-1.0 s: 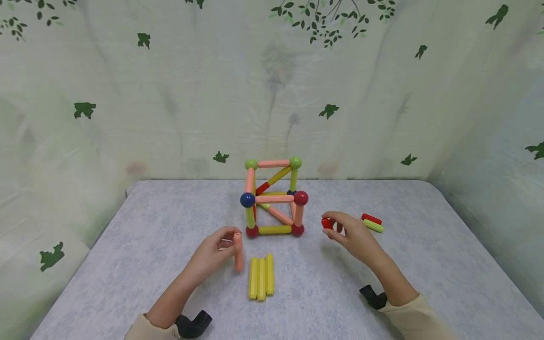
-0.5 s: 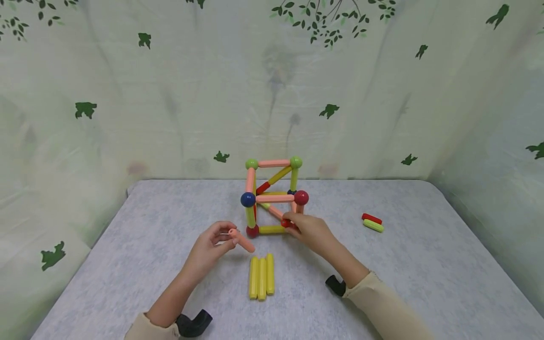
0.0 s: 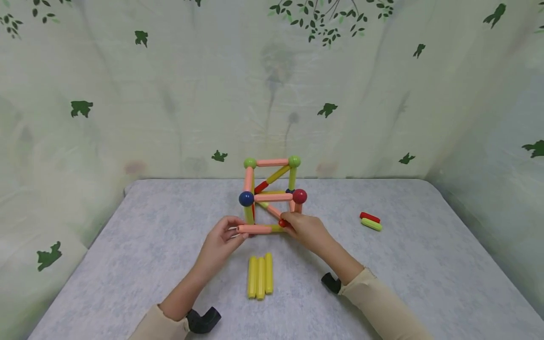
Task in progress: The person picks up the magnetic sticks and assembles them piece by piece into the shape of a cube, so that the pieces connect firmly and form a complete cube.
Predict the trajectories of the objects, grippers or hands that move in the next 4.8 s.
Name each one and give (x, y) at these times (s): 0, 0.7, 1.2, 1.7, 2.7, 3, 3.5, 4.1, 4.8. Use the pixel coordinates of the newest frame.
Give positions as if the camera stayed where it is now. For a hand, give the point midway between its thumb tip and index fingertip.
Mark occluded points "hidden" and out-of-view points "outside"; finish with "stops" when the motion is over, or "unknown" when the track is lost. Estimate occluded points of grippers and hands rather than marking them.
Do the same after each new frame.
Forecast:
long pink magnetic stick: (255, 230) (259, 222) (258, 229) (264, 224) (268, 215) stops
left hand: (239, 229) (253, 216) (259, 226) (261, 225) (244, 205) (244, 201) (243, 201) (243, 199) (242, 192)
right hand: (275, 227) (275, 227) (275, 227) (274, 229) (269, 225) (269, 222) (269, 221) (282, 205) (286, 210)

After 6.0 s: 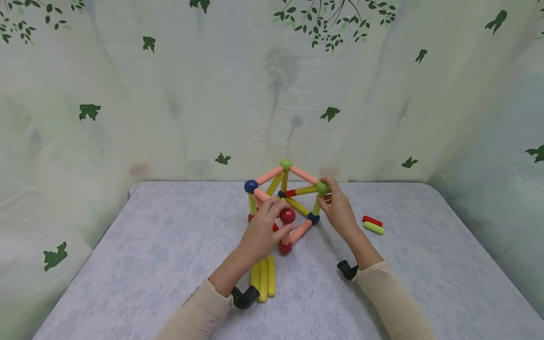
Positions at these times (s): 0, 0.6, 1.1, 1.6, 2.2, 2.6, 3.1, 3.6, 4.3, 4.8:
long yellow magnetic stick: (272, 277) (272, 277) (272, 277) (272, 277) (271, 278) (276, 278) (274, 215) (276, 207) stops
left hand: (284, 217) (257, 209) (245, 205) (242, 204) (242, 205) (243, 205) (243, 205) (244, 205) (241, 208) (240, 245)
right hand: (311, 189) (304, 204) (295, 209) (295, 210) (265, 277) (270, 275) (269, 219) (270, 210) (290, 204) (345, 211)

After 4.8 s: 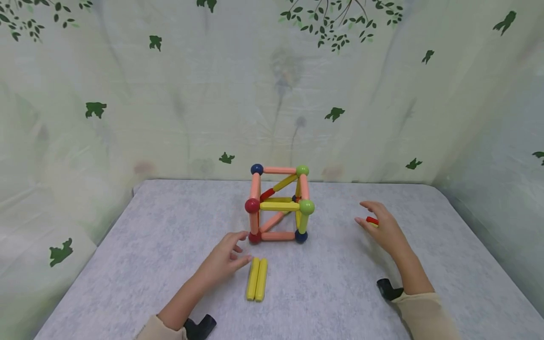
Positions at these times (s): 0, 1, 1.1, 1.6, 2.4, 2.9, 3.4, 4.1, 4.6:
long yellow magnetic stick: (253, 279) (247, 258) (248, 254) (248, 248) (252, 244) (272, 230) (265, 235) (273, 234) (270, 230)
short lime green magnetic stick: (374, 227) (367, 223) (360, 222) (313, 231) (290, 231) (290, 231) (288, 231) hidden hidden
left hand: (244, 245) (244, 247) (244, 244) (242, 241) (242, 241) (259, 230) (263, 225) (270, 232) (261, 230)
right hand: (349, 212) (354, 221) (347, 220) (301, 233) (278, 236) stops

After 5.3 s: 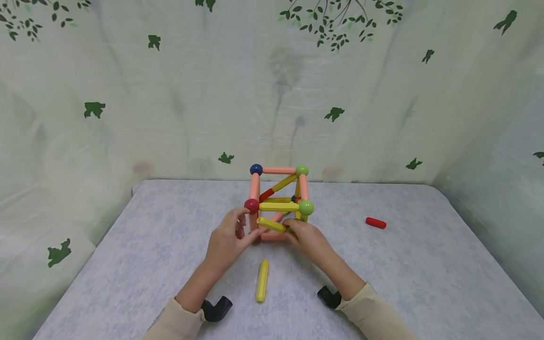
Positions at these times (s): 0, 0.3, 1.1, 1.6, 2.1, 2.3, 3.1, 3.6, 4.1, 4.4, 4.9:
magnetic stick and ball cube frame: (279, 204) (278, 204) (279, 205) (279, 205) (282, 205) (288, 207) (302, 215) stops
long yellow magnetic stick: (280, 207) (280, 207) (280, 207) (280, 207) (283, 207) (289, 210) (304, 219) stops
long yellow magnetic stick: (272, 225) (272, 221) (273, 220) (276, 221) (277, 221) (282, 223) (295, 231) stops
long yellow magnetic stick: (263, 281) (263, 281) (263, 281) (263, 281) (263, 281) (263, 281) (263, 281) (258, 284) (251, 268) (248, 256) (243, 227)
short lime green magnetic stick: hidden hidden hidden (293, 231) (296, 231) (301, 234) (314, 243) stops
short red magnetic stick: (376, 223) (376, 223) (376, 223) (376, 223) (376, 223) (376, 223) (376, 223) (374, 224) (367, 206) (348, 195) (326, 201)
left hand: (249, 222) (250, 210) (249, 208) (249, 208) (251, 209) (257, 210) (261, 239) (261, 273) (251, 256) (247, 245) (239, 216)
right hand: (274, 231) (274, 229) (275, 229) (278, 226) (299, 208) (306, 212) (345, 216) (359, 221) (356, 205) (338, 190) (315, 197)

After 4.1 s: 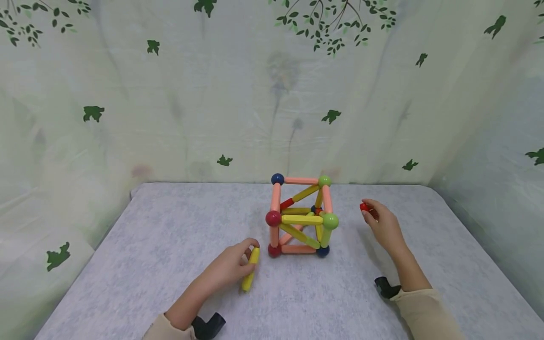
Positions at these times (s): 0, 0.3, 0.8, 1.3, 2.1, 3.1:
long yellow magnetic stick: (251, 269) (248, 257) (242, 228) (282, 193) (299, 185) hidden
short red magnetic stick: (365, 207) (345, 195) (324, 201) (320, 204) hidden hidden
left hand: (251, 258) (246, 246) (238, 218) (265, 188) (285, 177) unknown
right hand: (354, 206) (335, 191) (313, 198) (309, 205) (299, 194) unknown

